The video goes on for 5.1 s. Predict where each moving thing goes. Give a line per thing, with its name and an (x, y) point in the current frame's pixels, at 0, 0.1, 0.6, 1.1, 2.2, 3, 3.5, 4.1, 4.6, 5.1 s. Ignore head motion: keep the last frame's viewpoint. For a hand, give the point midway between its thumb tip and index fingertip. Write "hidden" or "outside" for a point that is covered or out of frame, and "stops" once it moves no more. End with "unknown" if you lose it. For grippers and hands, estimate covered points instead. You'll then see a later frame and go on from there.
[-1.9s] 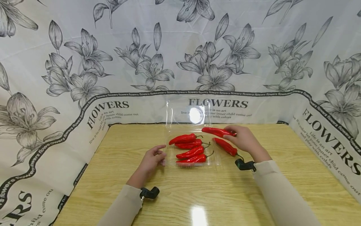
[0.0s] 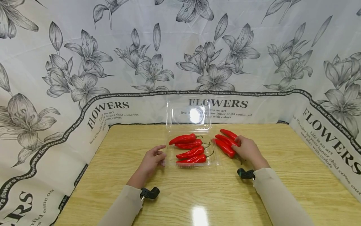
right hand: (239, 144) (239, 144) (237, 142) (225, 135) (207, 134) (197, 136) (194, 137) (192, 139) (192, 139) (197, 139)

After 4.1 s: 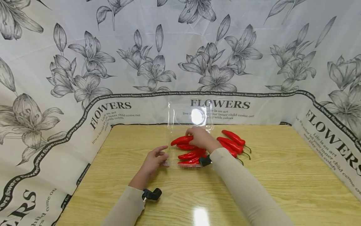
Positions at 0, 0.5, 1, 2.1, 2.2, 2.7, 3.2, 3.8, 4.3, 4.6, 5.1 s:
red chili pepper: (183, 140) (184, 140) (188, 140) (209, 129) (211, 129) (223, 131) (233, 138) (236, 147) (239, 157) stops
right hand: (193, 139) (194, 139) (198, 140) (217, 131) (220, 131) (231, 135) (241, 142) (245, 150) (245, 150) (244, 149) (234, 145)

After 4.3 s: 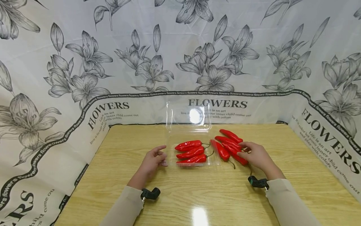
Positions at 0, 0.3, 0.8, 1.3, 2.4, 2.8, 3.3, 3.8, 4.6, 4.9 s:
red chili pepper: (193, 160) (193, 160) (193, 160) (193, 160) (193, 160) (192, 161) (191, 161) (191, 160) (193, 147) (199, 142)
right hand: (242, 149) (241, 148) (232, 144) (218, 144) (204, 154) (201, 157) (201, 161) (201, 158) (204, 149) (209, 145)

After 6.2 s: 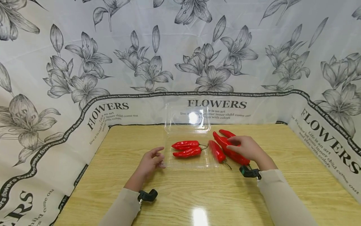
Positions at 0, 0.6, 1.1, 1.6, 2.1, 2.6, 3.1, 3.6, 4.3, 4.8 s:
red chili pepper: (222, 143) (224, 147) (224, 149) (226, 156) stops
right hand: (232, 144) (233, 148) (231, 149) (231, 148) (225, 146) (219, 143) (213, 141) (207, 142) (200, 144) (197, 146)

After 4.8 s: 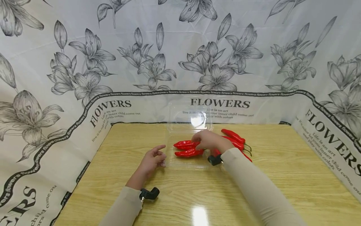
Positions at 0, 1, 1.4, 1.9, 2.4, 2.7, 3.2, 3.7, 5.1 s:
red chili pepper: (190, 153) (188, 153) (188, 154) (188, 149) (187, 145) (190, 142) (197, 138) (211, 137) (230, 143)
right hand: (200, 145) (199, 154) (200, 155) (200, 151) (199, 146) (201, 144) (208, 140) (221, 140) (239, 147)

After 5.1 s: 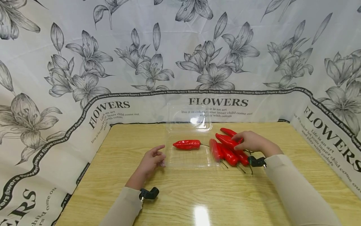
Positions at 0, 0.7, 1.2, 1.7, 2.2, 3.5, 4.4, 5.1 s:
right hand: (238, 145) (238, 145) (233, 141) (222, 138) (212, 138) (197, 143) (193, 148) (198, 148)

